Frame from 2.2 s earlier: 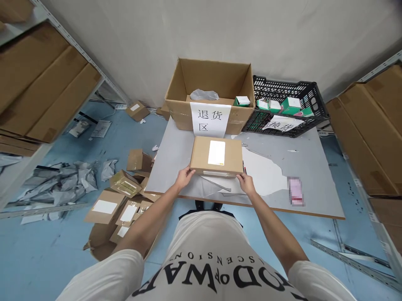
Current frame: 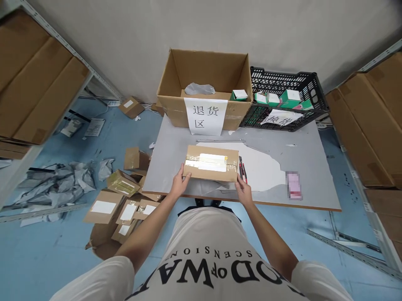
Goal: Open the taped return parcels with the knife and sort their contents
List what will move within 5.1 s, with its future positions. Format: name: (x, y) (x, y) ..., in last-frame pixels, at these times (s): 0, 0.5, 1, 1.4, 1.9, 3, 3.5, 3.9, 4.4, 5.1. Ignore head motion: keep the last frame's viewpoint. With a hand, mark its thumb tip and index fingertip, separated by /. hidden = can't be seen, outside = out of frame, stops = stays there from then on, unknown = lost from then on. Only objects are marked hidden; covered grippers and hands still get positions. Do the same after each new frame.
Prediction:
red and black utility knife: (242, 170) (243, 170) (252, 169) (212, 156) (194, 157) (214, 159) (258, 169) (272, 175) (259, 177) (256, 173)
left hand: (190, 174)/(182, 163) (223, 177)/(220, 149) (223, 176)/(221, 149) (201, 188)/(192, 169) (202, 182)/(199, 167) (199, 178)/(199, 167) (199, 178)/(200, 166) (212, 183)/(209, 162) (217, 180)/(227, 153) (220, 177)/(227, 150)
right hand: (236, 182)/(237, 174) (242, 175)/(244, 174) (250, 176)/(250, 172) (222, 162)/(217, 157) (209, 159)/(202, 156) (226, 160)/(220, 159) (269, 172)/(259, 169) (272, 184)/(269, 175) (256, 182)/(252, 175) (254, 176)/(249, 169)

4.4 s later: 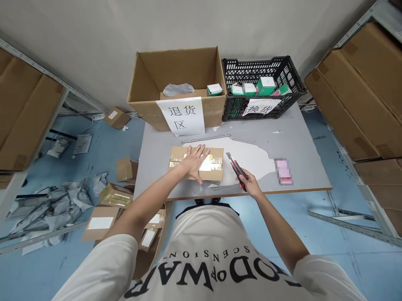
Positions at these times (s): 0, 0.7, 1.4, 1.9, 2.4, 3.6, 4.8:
red and black utility knife: (238, 171) (235, 168) (237, 172) (239, 183) (251, 188) (228, 173) (216, 136)
left hand: (203, 179)/(209, 151) (205, 176)/(208, 148) (204, 175)/(206, 146) (204, 176)/(206, 147) (204, 177)/(207, 147) (168, 139)/(179, 149) (167, 162)/(177, 162)
right hand: (240, 175)/(237, 168) (236, 169)/(233, 163) (239, 175)/(234, 169) (239, 185)/(235, 179) (252, 189)/(248, 185) (226, 175)/(227, 170) (216, 137)/(217, 136)

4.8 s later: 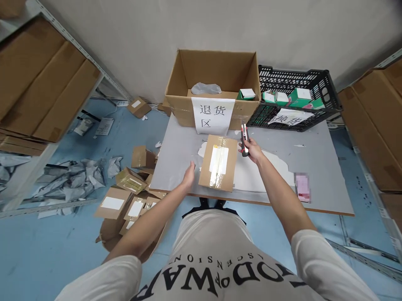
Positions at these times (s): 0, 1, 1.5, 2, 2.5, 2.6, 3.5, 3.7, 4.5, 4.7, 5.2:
small taped cardboard parcel: (219, 163) (217, 157) (216, 152) (214, 156) stops
red and black utility knife: (244, 140) (248, 175) (245, 136) (252, 138) (261, 165) (261, 166) (262, 164) (262, 167) (264, 173) (265, 167) (260, 168)
left hand: (193, 157)/(199, 159) (205, 125)/(206, 132) (194, 150)/(192, 151) (196, 160)/(185, 153) (212, 170)/(214, 140) stops
right hand: (244, 141)/(245, 140) (248, 178)/(247, 173) (247, 137)/(244, 136) (247, 144)/(249, 143) (254, 172)/(251, 168) (255, 172)/(252, 168) (255, 169)/(251, 165) (257, 173)/(252, 168) (265, 177)/(261, 173) (262, 174)/(263, 168) (257, 178)/(261, 172)

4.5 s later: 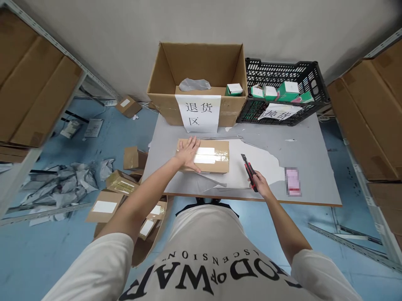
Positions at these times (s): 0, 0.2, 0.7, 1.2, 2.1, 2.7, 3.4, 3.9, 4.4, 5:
red and black utility knife: (250, 172) (252, 165) (249, 166) (246, 169) (234, 183) stops
right hand: (253, 175)/(250, 171) (252, 171)/(253, 165) (248, 175)/(252, 168) (238, 156)/(248, 145) (200, 156)/(196, 143) (206, 129)/(214, 130) (211, 146)/(211, 137) (220, 170)/(218, 158) (224, 187)/(214, 182) (214, 171)/(222, 157)

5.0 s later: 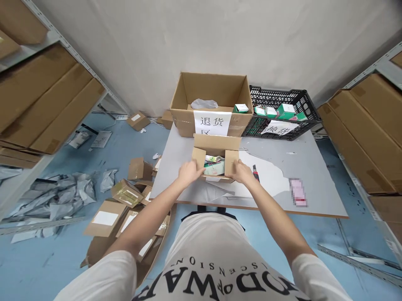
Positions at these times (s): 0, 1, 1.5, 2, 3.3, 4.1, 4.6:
green and white product box with pink picture: (214, 169) (214, 169) (214, 169) hidden (212, 167) (235, 184) (293, 174)
left hand: (203, 170)/(196, 164) (192, 163)/(195, 158) (187, 163)/(190, 160) (190, 164)/(193, 160) (195, 177)/(200, 170) (197, 179)/(201, 171) (231, 206)/(235, 195)
right hand: (226, 175)/(233, 163) (248, 166)/(242, 157) (241, 162)/(237, 152) unknown

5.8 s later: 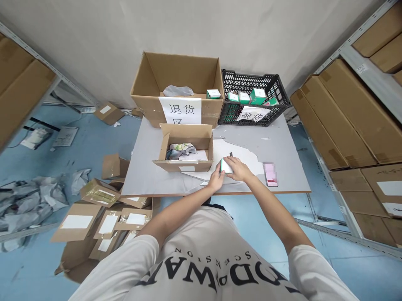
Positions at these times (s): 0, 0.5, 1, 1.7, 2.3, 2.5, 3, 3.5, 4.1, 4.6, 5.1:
green and white product box with pink picture: (225, 167) (223, 168) (252, 161) (238, 164) (230, 169) stops
left hand: (225, 171)/(221, 162) (215, 171)/(220, 177) (246, 158)/(246, 160) (236, 176)/(230, 158) (231, 178)/(225, 160) (231, 179)/(226, 162) (230, 180)/(226, 163) (228, 178)/(226, 161) (230, 169)/(224, 159) (223, 169)/(224, 161) (231, 182)/(226, 160)
right hand: (227, 175)/(224, 159) (229, 173)/(224, 157) (252, 181)/(270, 171) (244, 171)/(243, 148) (231, 177)/(232, 162) (231, 179)/(231, 162) (232, 178)/(232, 165) (236, 186)/(231, 184) (232, 167)/(237, 164) (240, 168)/(242, 164) (236, 170)/(235, 168)

